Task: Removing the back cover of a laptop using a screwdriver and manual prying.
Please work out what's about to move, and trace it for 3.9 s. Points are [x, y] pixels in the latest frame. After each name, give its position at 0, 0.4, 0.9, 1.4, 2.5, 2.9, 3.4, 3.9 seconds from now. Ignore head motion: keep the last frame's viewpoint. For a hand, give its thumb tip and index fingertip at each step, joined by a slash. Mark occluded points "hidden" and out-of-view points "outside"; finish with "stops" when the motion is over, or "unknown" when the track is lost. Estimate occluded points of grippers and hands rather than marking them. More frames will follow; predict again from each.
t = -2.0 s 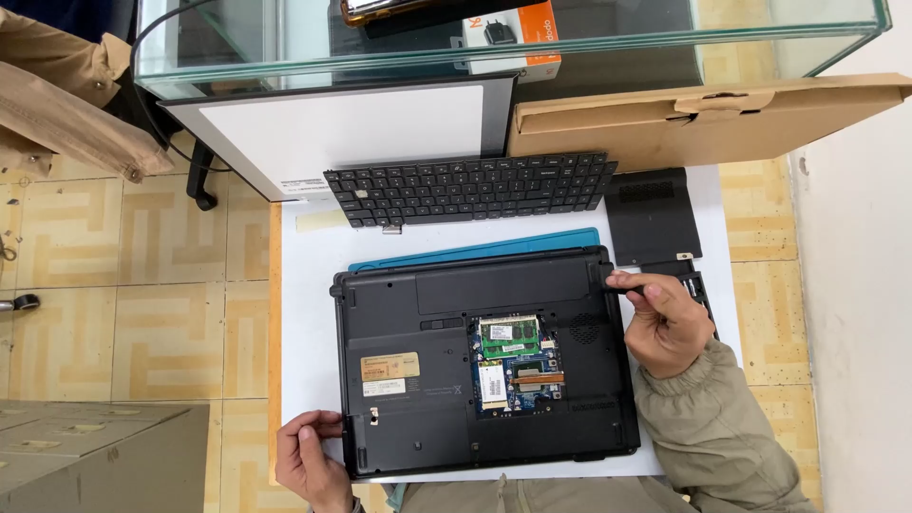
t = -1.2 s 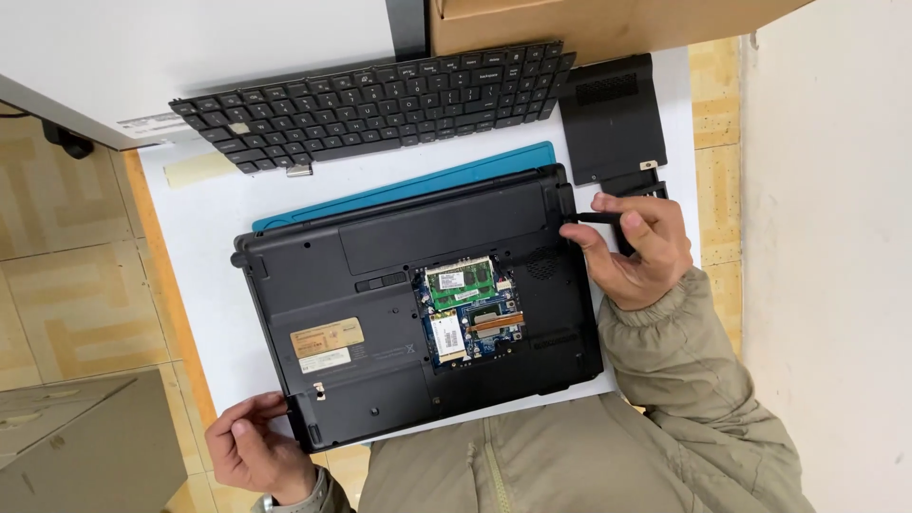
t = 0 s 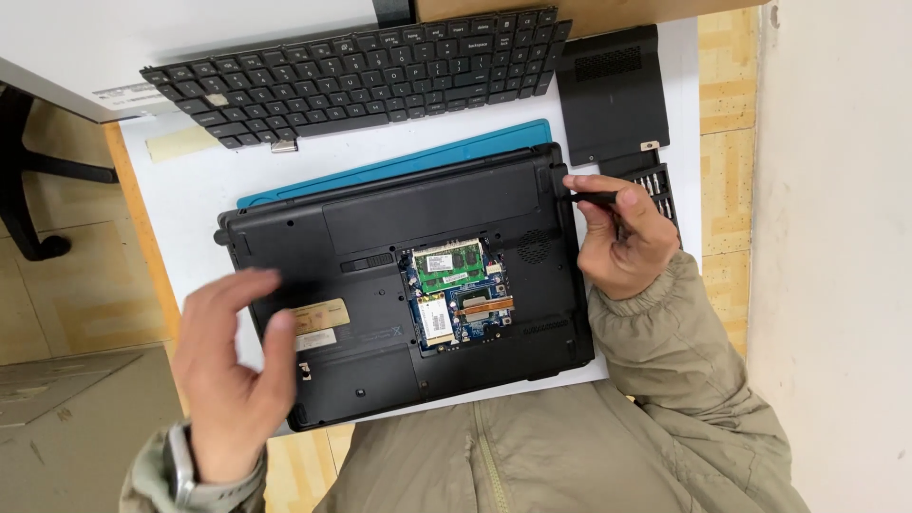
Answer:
left hand: [280, 309]/[277, 284] [494, 206]/[503, 169] [502, 203]/[501, 165] [501, 209]/[502, 168] stops
right hand: [593, 198]/[628, 193] [572, 207]/[625, 187] [579, 203]/[614, 183] [572, 202]/[633, 179] [584, 205]/[631, 184] [578, 202]/[607, 181] [568, 203]/[604, 182] [585, 205]/[646, 185]

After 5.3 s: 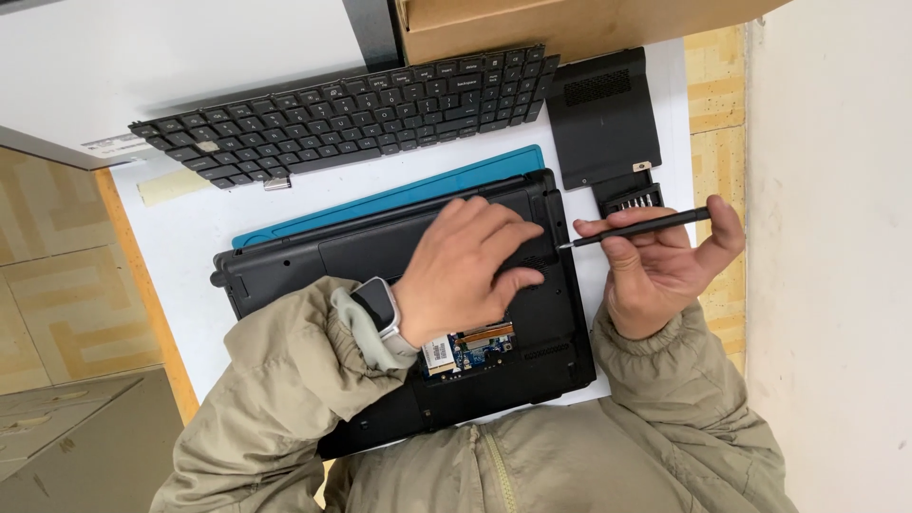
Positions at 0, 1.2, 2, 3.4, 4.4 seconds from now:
black laptop: [413, 313] [424, 321] [443, 355] [441, 355] [443, 343]
black precision screwdriver: [638, 227] [593, 288] [593, 276] [604, 293] [597, 307]
left hand: [542, 276]/[537, 235] [244, 383]/[271, 391] [260, 409]/[291, 426] [250, 405]/[286, 418] [281, 388]/[308, 395]
right hand: [611, 233]/[720, 204] [573, 300]/[585, 275] [573, 277]/[598, 307] [573, 299]/[595, 321] [572, 319]/[592, 317]

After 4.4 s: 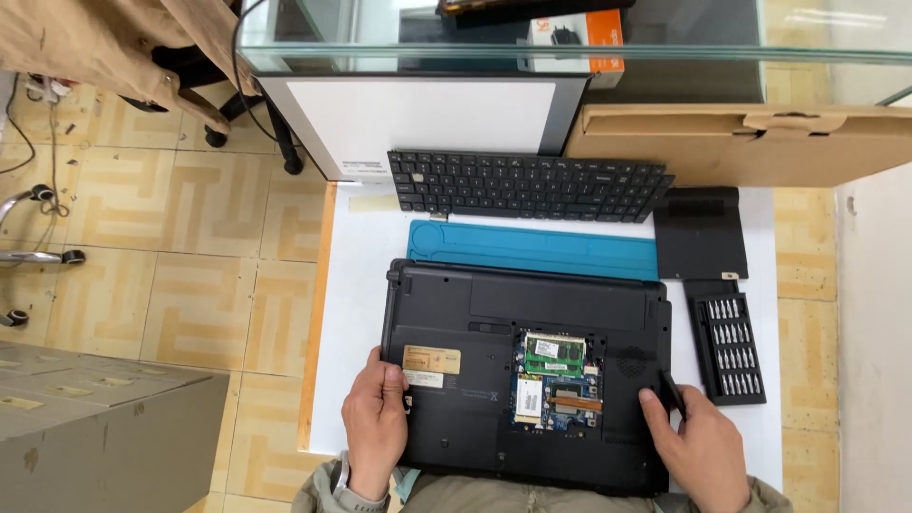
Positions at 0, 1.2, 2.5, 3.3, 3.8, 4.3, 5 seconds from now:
black precision screwdriver: [671, 393] [878, 376] [796, 359] [759, 300] [716, 397] [682, 402] [700, 393]
left hand: [390, 370]/[404, 388] [454, 307]/[438, 295] [577, 258]/[584, 246] [371, 413]/[369, 399] [363, 419]/[363, 403] [365, 422]/[365, 404] [362, 428]/[366, 406]
right hand: [646, 396]/[664, 406] [874, 354]/[839, 351] [787, 353]/[768, 332] [745, 305]/[817, 291] [695, 404]/[770, 400] [685, 410]/[680, 386] [678, 387]/[728, 393]

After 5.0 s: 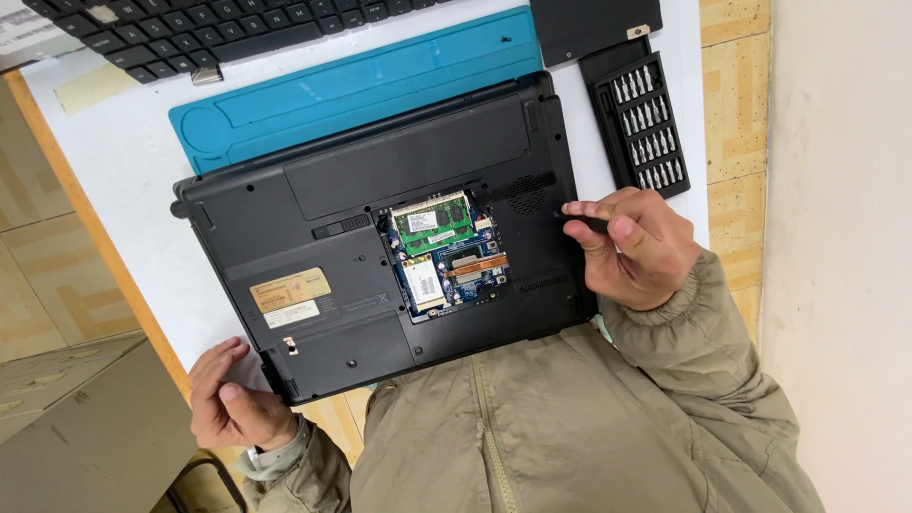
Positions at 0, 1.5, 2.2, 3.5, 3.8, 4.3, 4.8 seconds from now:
left hand: [229, 386]/[231, 357] [218, 368]/[233, 346] stops
right hand: [574, 218]/[621, 218] [611, 264]/[584, 247] [596, 215]/[600, 224] [616, 234]/[590, 230] [633, 245]/[591, 249] [614, 227]/[587, 227] [559, 208]/[616, 223]

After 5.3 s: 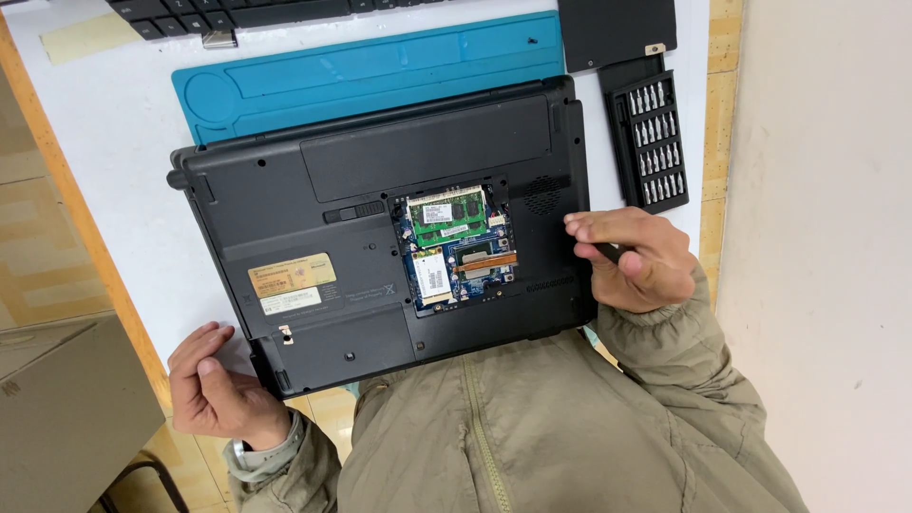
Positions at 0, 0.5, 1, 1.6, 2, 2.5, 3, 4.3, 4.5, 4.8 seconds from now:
black precision screwdriver: [606, 249] [701, 223] [655, 292] [612, 295] [619, 301] [621, 293] [608, 305] [623, 300] [631, 284] [630, 288]
left hand: [203, 359]/[220, 336] [204, 359]/[218, 337] [208, 358]/[216, 339] [207, 361]/[215, 342] [211, 360]/[223, 342] [209, 358]/[217, 338] [86, 488]/[12, 511] [116, 473]/[127, 468] [198, 368]/[213, 362] [204, 328]/[202, 321]
right hand: [580, 246]/[626, 260] [702, 229]/[784, 220] [642, 295]/[712, 307] [602, 293]/[600, 282] [601, 288]/[648, 313] [611, 286]/[660, 310] [600, 295]/[651, 322] [611, 283]/[652, 306] [602, 266]/[661, 293] [596, 272]/[671, 301]

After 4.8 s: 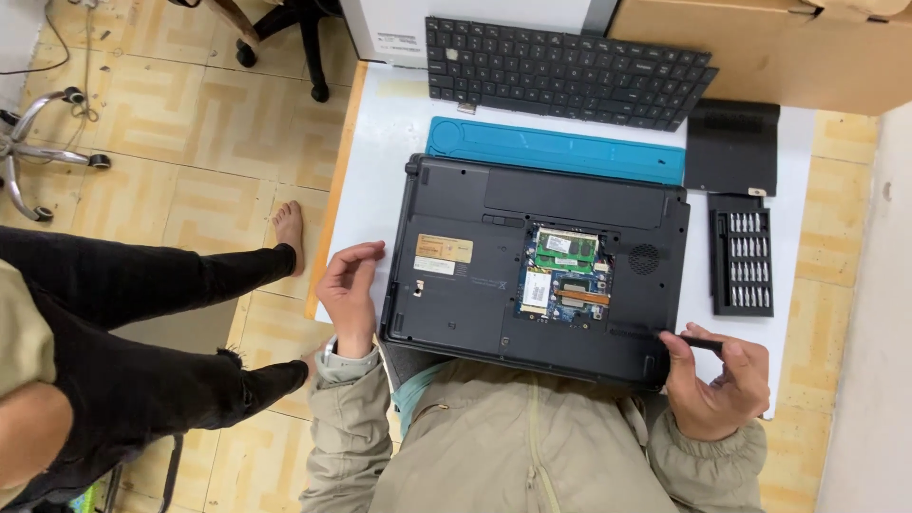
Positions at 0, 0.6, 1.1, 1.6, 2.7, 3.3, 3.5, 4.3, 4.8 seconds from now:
right hand: [668, 331]/[732, 348] [663, 336]/[731, 344] [680, 343]/[746, 349] [682, 345]/[752, 350] [662, 345]/[727, 341] [678, 340]/[724, 333] [689, 339]/[728, 334] [661, 344]/[730, 337] [682, 339]/[742, 333]

